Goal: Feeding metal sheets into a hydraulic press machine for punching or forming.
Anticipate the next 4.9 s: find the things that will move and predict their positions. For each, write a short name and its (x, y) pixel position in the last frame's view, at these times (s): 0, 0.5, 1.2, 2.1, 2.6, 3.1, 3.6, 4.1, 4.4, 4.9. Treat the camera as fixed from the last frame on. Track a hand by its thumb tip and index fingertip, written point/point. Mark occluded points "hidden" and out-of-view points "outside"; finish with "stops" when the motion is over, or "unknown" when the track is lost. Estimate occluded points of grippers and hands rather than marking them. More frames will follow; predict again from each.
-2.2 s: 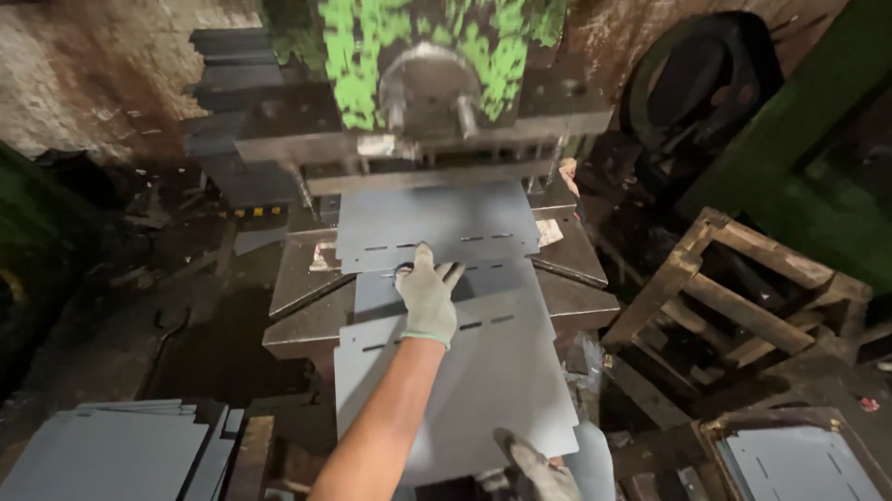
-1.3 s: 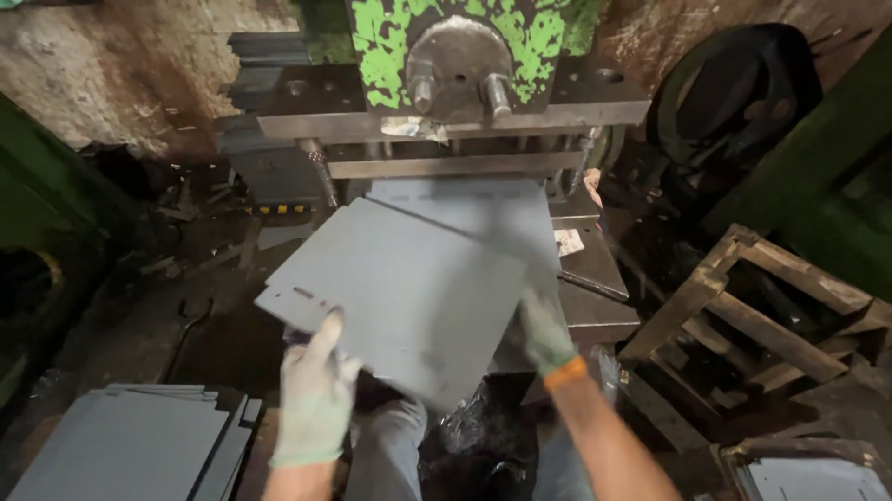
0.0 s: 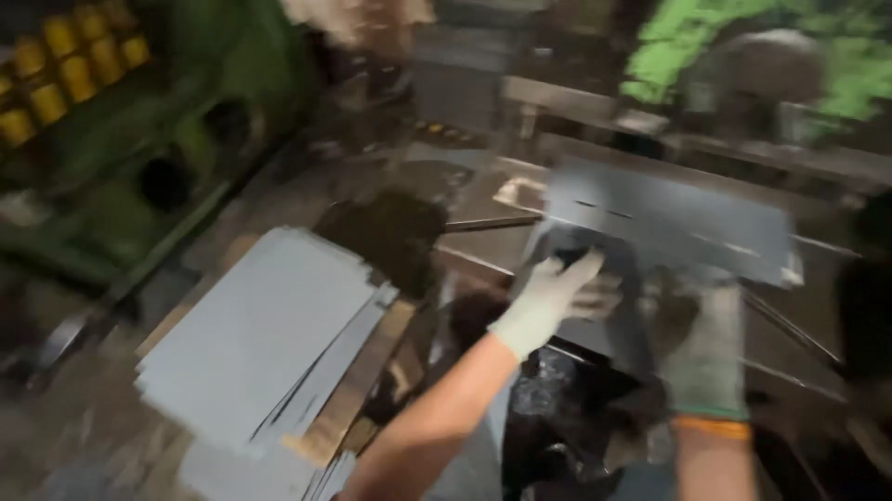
grey metal sheet: (669, 223) (617, 242) (768, 315) stops
grey metal sheet: (254, 334) (254, 360) (673, 216) (673, 225) (650, 208) (619, 362) (612, 386) (605, 420) (634, 387) (631, 255)
grey metal sheet: hidden hidden (360, 340) (360, 340) (246, 360) (542, 261) (718, 224) (692, 235) (700, 225) (660, 373)
left hand: (574, 254)/(580, 260) (303, 381)/(290, 355) (617, 240)/(603, 248) (627, 243)/(628, 240) (335, 369)/(301, 336) (437, 285)/(438, 297) (646, 238)/(635, 246) (640, 239)/(633, 248) (605, 324)/(592, 335) (584, 287)/(583, 258)
right hand: (716, 276)/(682, 261) (659, 288)/(653, 268) (645, 414)/(637, 397) (700, 338)/(663, 329) (693, 253)/(680, 242) (656, 425)/(638, 423) (652, 454)/(638, 439) (657, 485)/(657, 459) (715, 417)/(694, 391) (683, 408)/(671, 397)

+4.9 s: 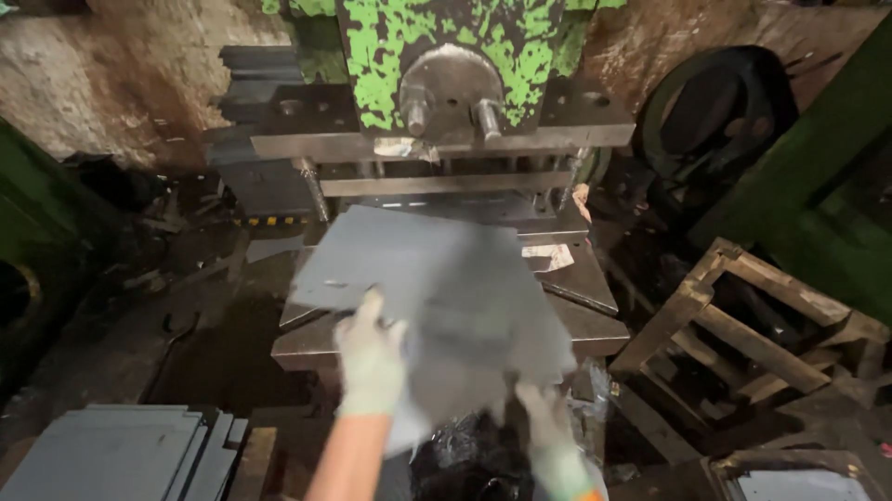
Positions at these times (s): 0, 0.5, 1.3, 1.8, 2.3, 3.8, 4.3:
grey metal sheet: (411, 278) (454, 259) (457, 239) (461, 236) (489, 344) (434, 323) hidden
grey metal sheet: (488, 365) (478, 421) (477, 407) (438, 387) (418, 265) (452, 235) (462, 333)
grey metal sheet: (105, 456) (105, 456) (105, 456) (105, 456) (105, 456) (105, 456) outside
left hand: (397, 317)/(390, 291) (432, 287)/(429, 287) (434, 252)/(429, 264) (384, 359)/(396, 363) (389, 298)/(389, 312) (320, 358)/(322, 363) outside
right hand: (527, 383)/(521, 378) (534, 477)/(523, 469) (534, 466)/(525, 451) (542, 394)/(518, 380) (521, 356)/(508, 342) (503, 269)/(494, 265) (510, 369)/(506, 349)

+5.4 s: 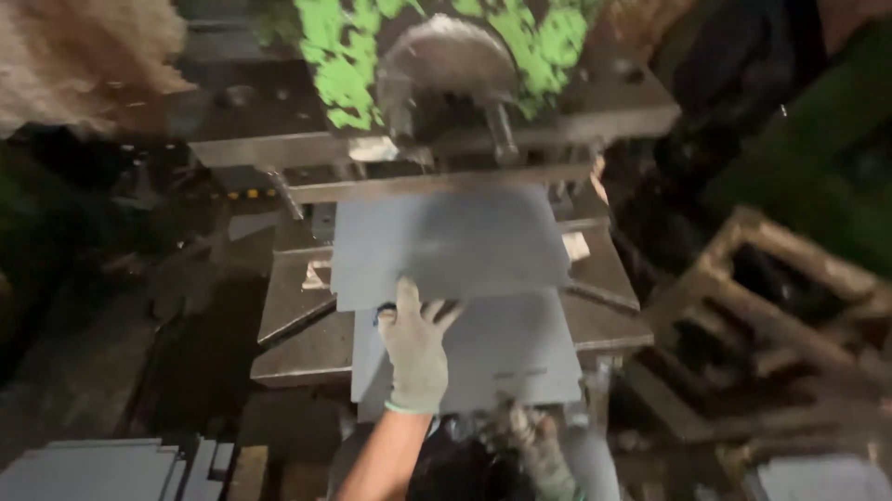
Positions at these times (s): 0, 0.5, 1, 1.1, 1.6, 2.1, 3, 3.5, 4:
grey metal sheet: (449, 244) (459, 219) (454, 224) (457, 222) (445, 224) (462, 354) (479, 407) (483, 433) (366, 331)
grey metal sheet: (84, 476) (84, 476) (84, 476) (84, 476) outside (16, 488) (460, 225) (462, 241) (516, 249)
left hand: (409, 284)/(409, 294) (424, 252)/(430, 260) (422, 248)/(429, 256) (417, 250)/(427, 251) outside outside (435, 249)/(441, 257) (445, 377)/(446, 371) (305, 386)/(297, 388)
right hand: (531, 446)/(511, 456) (515, 417)/(498, 421) (526, 333)/(497, 344) (526, 284)/(501, 286) (493, 242)/(478, 231) (517, 393)/(513, 379) (536, 462)/(539, 432) (562, 451)/(547, 421) (522, 321)/(510, 313)

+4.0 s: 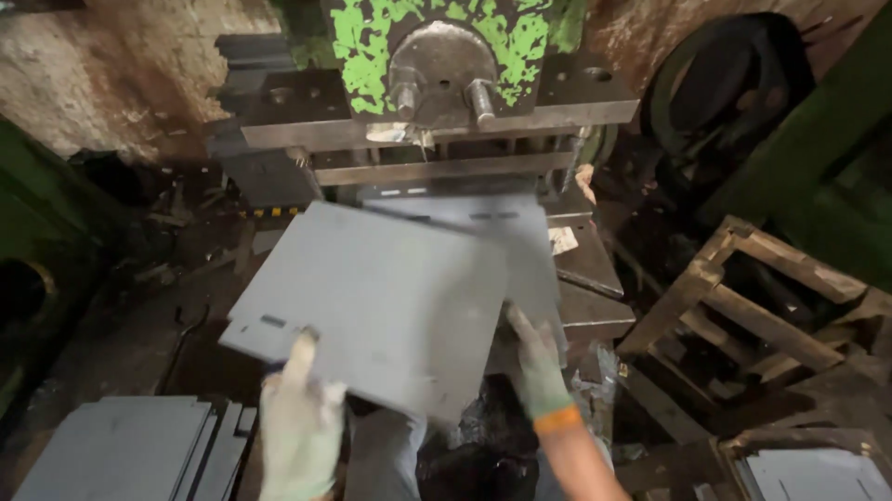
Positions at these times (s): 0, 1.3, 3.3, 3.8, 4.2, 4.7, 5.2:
grey metal sheet: (369, 306) (453, 232) (453, 232) hidden hidden hidden hidden
grey metal sheet: (502, 244) (453, 390) (477, 225) (475, 327) (495, 329) stops
grey metal sheet: (111, 452) (111, 452) (111, 452) (86, 481) (372, 320) (488, 238) (478, 240)
left hand: (316, 356)/(308, 361) (414, 344)/(416, 351) (233, 408)/(199, 413) outside (351, 376)/(353, 365) (464, 260)/(463, 266) (462, 262)/(458, 270)
right hand: (512, 315)/(503, 310) (552, 397)/(548, 367) (501, 260)/(489, 259) (511, 389)/(508, 369) (497, 421)/(474, 398) (487, 390)/(477, 382) (514, 389)/(491, 389)

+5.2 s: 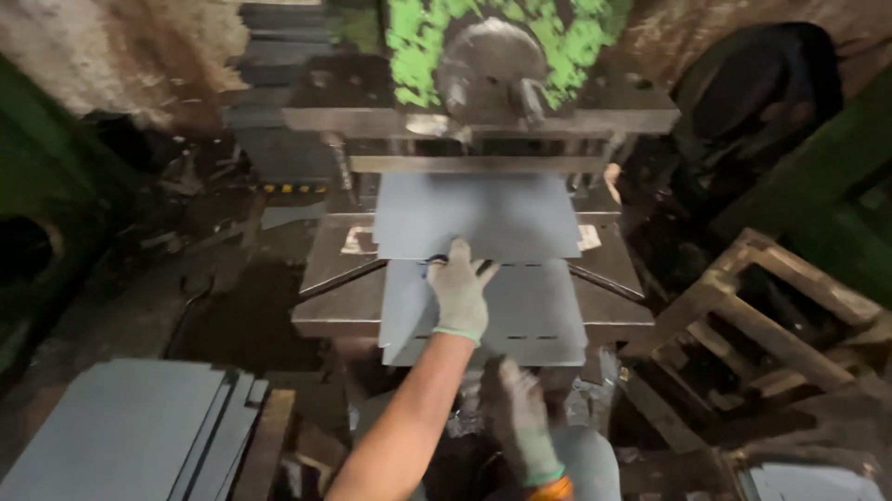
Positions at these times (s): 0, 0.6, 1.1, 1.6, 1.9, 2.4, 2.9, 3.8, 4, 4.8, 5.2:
grey metal sheet: (477, 216) (459, 225) (457, 288) (471, 368) (470, 379) (478, 400) (372, 338) (473, 216) (469, 223) (535, 265) (472, 313)
grey metal sheet: (118, 434) (118, 434) (32, 385) (465, 212) (477, 215) (477, 219) (483, 224) (464, 392) (464, 404) (400, 258) (468, 220)
left hand: (459, 240)/(454, 249) (181, 415)/(120, 442) (92, 442)/(110, 450) (437, 241)/(440, 251) (456, 236)/(457, 247) (457, 240)/(458, 252) (293, 346)/(298, 373) (456, 241)/(454, 250) (453, 244)/(450, 254) (371, 314)/(363, 295) (456, 243)/(455, 250)
right hand: (503, 366)/(480, 365) (513, 235)/(497, 230) (500, 337)/(489, 325) (516, 420)/(512, 402) (517, 428)/(515, 412) (539, 444)/(542, 420) (521, 243)/(495, 248) (519, 451)/(513, 428) (518, 458)/(523, 435) (530, 300)/(512, 297) (530, 382)/(523, 373)

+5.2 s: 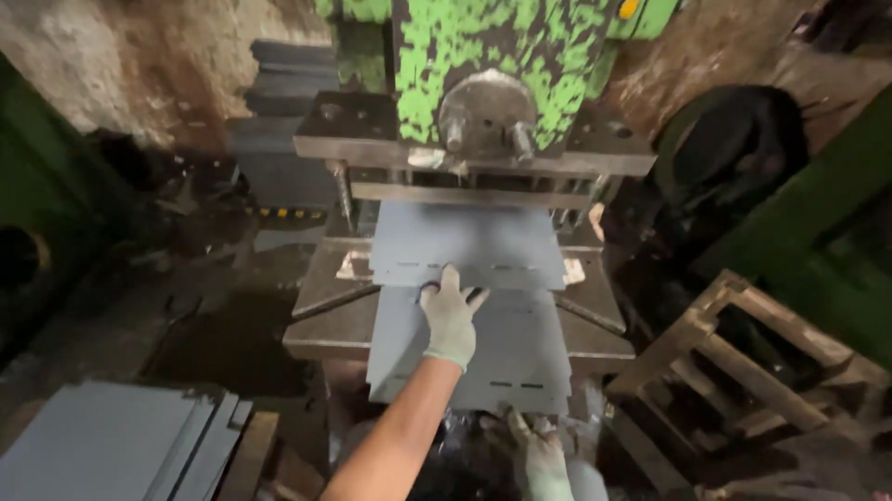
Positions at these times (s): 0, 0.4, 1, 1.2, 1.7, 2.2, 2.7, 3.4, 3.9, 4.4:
grey metal sheet: (467, 245) (470, 249) (486, 246) (492, 247) (474, 338) (485, 345) stops
grey metal sheet: (98, 445) (98, 445) (98, 445) (98, 445) outside (458, 252) (493, 252) (483, 253) (472, 339) (487, 398)
grey metal sheet: hidden hidden hidden hidden hidden (123, 455) (123, 455) (123, 455) (103, 444) (461, 259)
left hand: (453, 267)/(452, 274) (456, 269)/(454, 280) (399, 318)/(408, 326) (193, 424)/(132, 444) (45, 473)/(33, 482) (425, 286)/(422, 300) (467, 270)/(467, 279) (229, 406)/(206, 416) outside/(107, 488) (429, 288)/(431, 292)
right hand: (520, 412)/(514, 403) (489, 396)/(470, 393) (522, 272)/(500, 262) (505, 271)/(494, 269) (500, 395)/(497, 377) (511, 421)/(516, 401) (517, 398)/(509, 387) (521, 267)/(506, 261) (514, 393)/(509, 377) (529, 457)/(523, 443)

